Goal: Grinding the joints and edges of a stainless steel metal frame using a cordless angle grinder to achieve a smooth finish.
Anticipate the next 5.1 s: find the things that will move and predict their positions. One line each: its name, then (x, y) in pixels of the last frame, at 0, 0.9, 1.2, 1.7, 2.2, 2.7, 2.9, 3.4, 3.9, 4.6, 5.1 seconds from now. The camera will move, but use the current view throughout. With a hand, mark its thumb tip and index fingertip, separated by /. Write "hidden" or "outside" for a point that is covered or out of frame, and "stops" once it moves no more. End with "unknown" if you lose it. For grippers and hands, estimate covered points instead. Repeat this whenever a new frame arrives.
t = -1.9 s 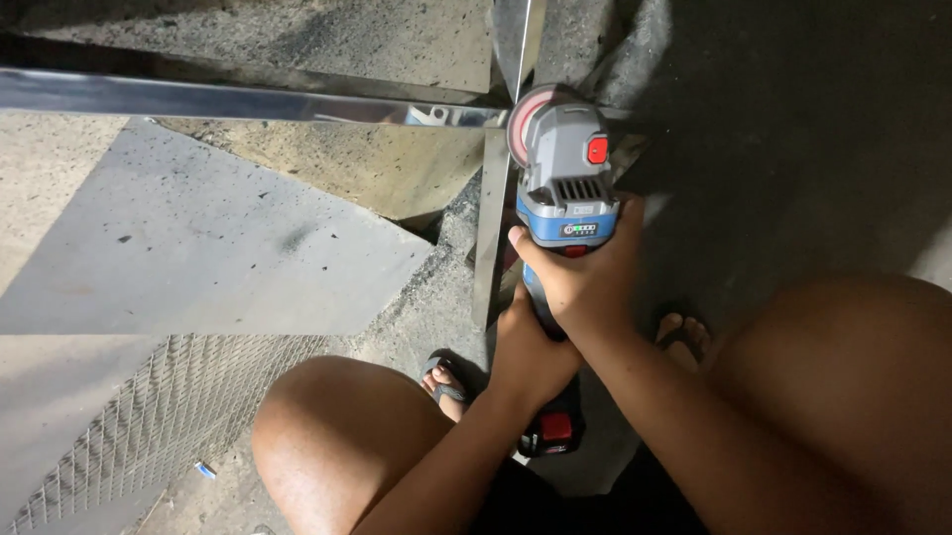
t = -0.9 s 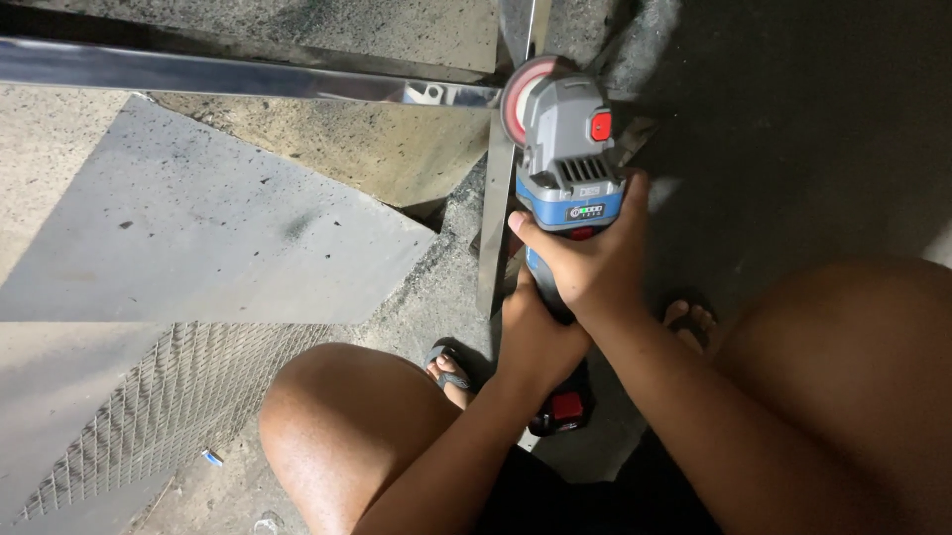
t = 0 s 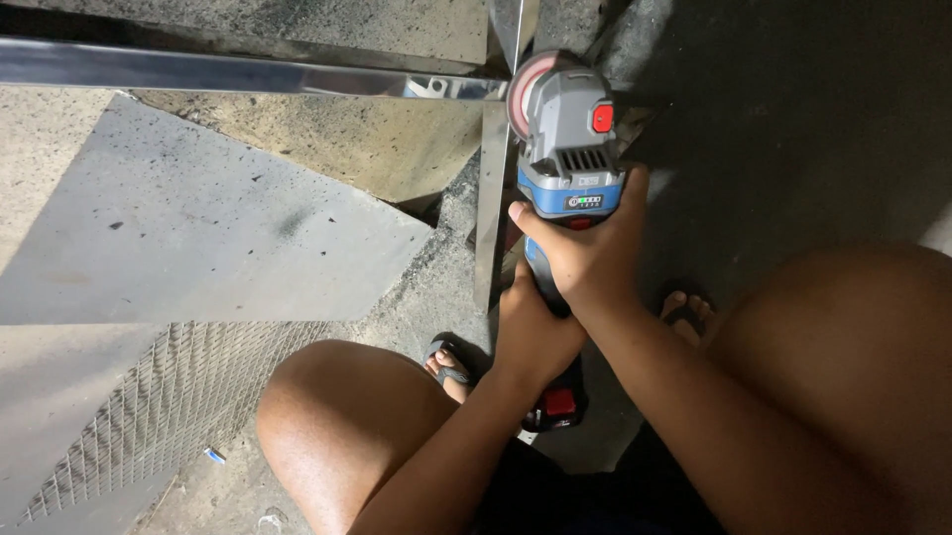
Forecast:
left hand: (599, 291)/(554, 278) (598, 292)/(544, 266) (597, 290)/(541, 263) (603, 294)/(538, 257) (597, 293)/(543, 265) (599, 292)/(538, 259) (597, 296)/(535, 257) (593, 291)/(538, 262) (595, 292)/(527, 254) stops

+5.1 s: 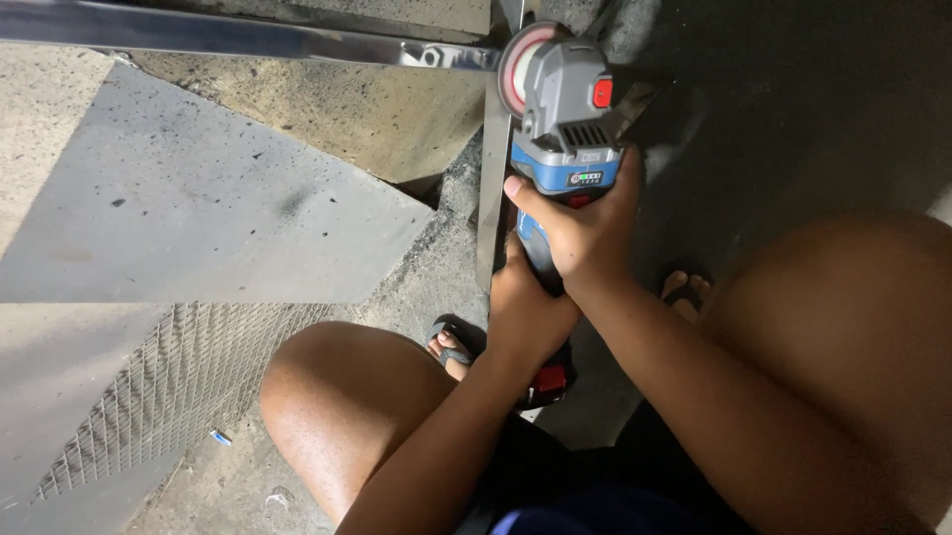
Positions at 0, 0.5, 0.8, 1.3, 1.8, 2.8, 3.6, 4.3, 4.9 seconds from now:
right hand: (495, 177)/(576, 146) (488, 172)/(573, 139) (512, 190)/(565, 129) (499, 172)/(581, 147) (516, 194)/(573, 127) (496, 170)/(579, 143) (498, 173)/(578, 146) (479, 172)/(570, 129) (490, 172)/(575, 133)

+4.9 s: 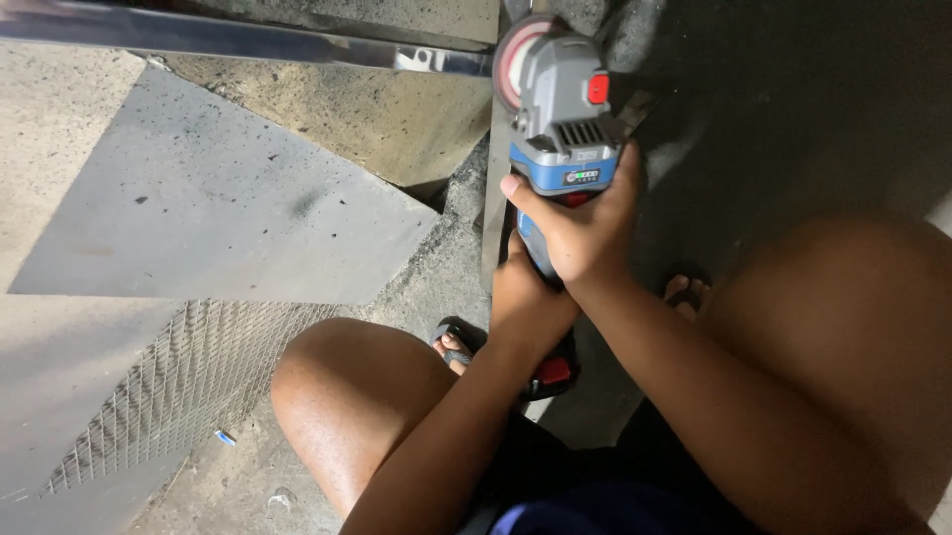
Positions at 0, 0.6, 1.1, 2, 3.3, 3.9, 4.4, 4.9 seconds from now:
right hand: (498, 173)/(581, 136) (512, 171)/(596, 153) (521, 188)/(580, 136) (512, 186)/(569, 129) (500, 190)/(553, 133) (489, 174)/(574, 137) (495, 165)/(576, 143) (485, 169)/(575, 135)

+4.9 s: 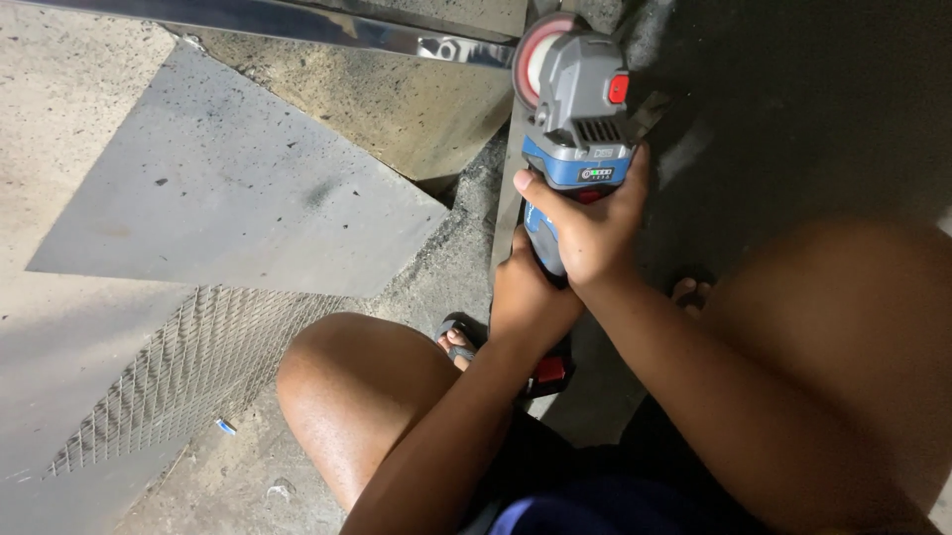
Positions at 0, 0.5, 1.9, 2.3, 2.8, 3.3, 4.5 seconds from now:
right hand: (495, 163)/(586, 132) (513, 159)/(589, 146) (513, 158)/(593, 144) (508, 160)/(593, 133) (518, 149)/(599, 136) (519, 147)/(600, 139) (518, 178)/(574, 110)

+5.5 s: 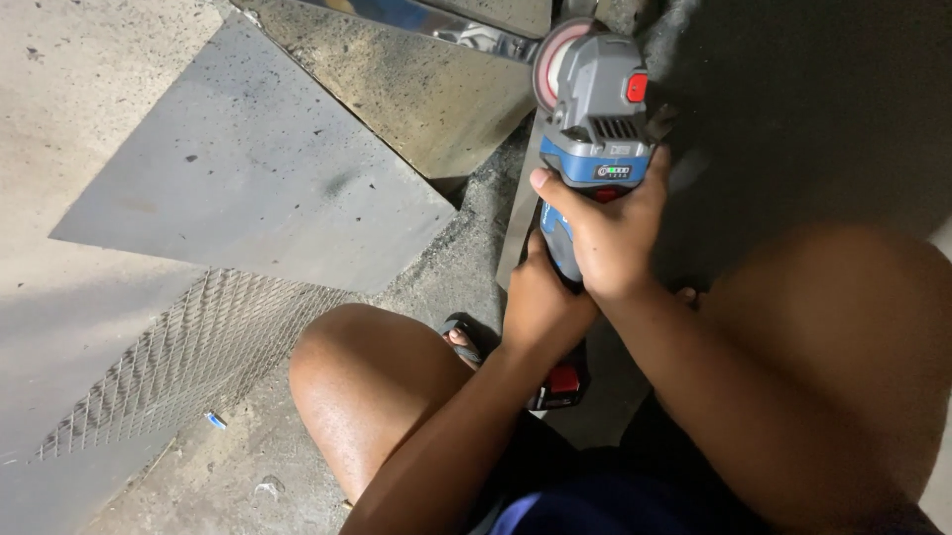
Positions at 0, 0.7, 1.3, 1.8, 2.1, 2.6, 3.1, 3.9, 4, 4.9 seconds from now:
blue and grey cordless angle grinder: (591, 171) (586, 172) (582, 162) (578, 160) (597, 161) (581, 163) (584, 165) (560, 151) (561, 157) (512, 148)
left hand: (606, 270)/(547, 236) (607, 273)/(544, 235) (597, 269)/(538, 232) (598, 267)/(535, 226) (598, 277)/(548, 231) (597, 269)/(540, 225) (598, 271)/(544, 228) (583, 275)/(541, 233) (594, 274)/(535, 230) (562, 265)/(512, 231)
right hand: (548, 182)/(609, 128) (544, 182)/(599, 133) (538, 177)/(594, 119) (531, 178)/(590, 116) (522, 154)/(605, 131) (533, 180)/(594, 106) (511, 163)/(597, 132) (510, 170)/(573, 104) (511, 176)/(572, 109) (412, 180)/(515, 92)

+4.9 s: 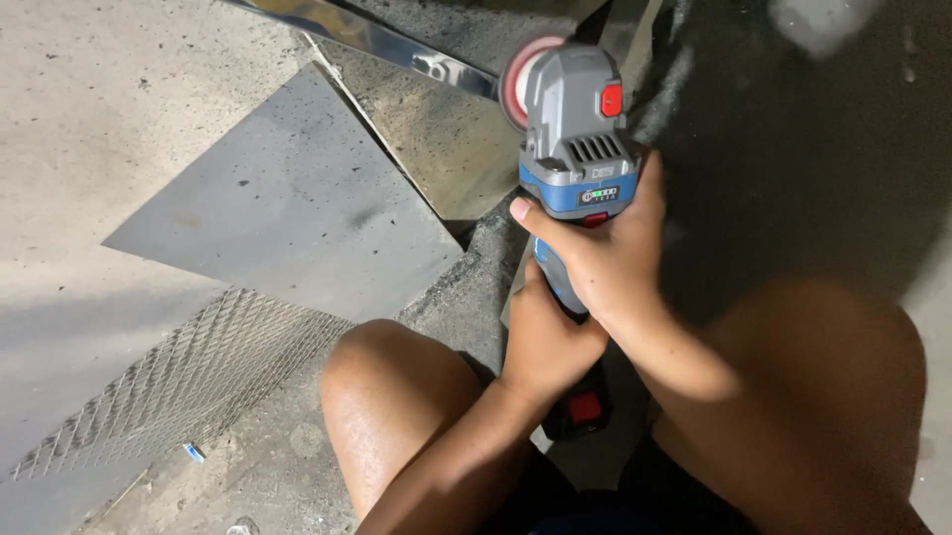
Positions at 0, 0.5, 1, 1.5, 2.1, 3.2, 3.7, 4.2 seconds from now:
blue and grey cordless angle grinder: (577, 193) (546, 182) (572, 189) (538, 190) (689, 284) (931, 395) (920, 255) (915, 194)
left hand: (607, 290)/(560, 262) (586, 301)/(541, 247) (598, 316)/(553, 265) (575, 314)/(528, 256) (661, 396)/(632, 327) (702, 467)/(715, 434) (678, 383)/(659, 386) (604, 398)/(588, 401)
right hand: (501, 209)/(589, 151) (489, 208)/(554, 134) (519, 214)/(573, 149) (483, 226)/(541, 142) (638, 298)/(671, 252) (871, 427)/(876, 360) unknown

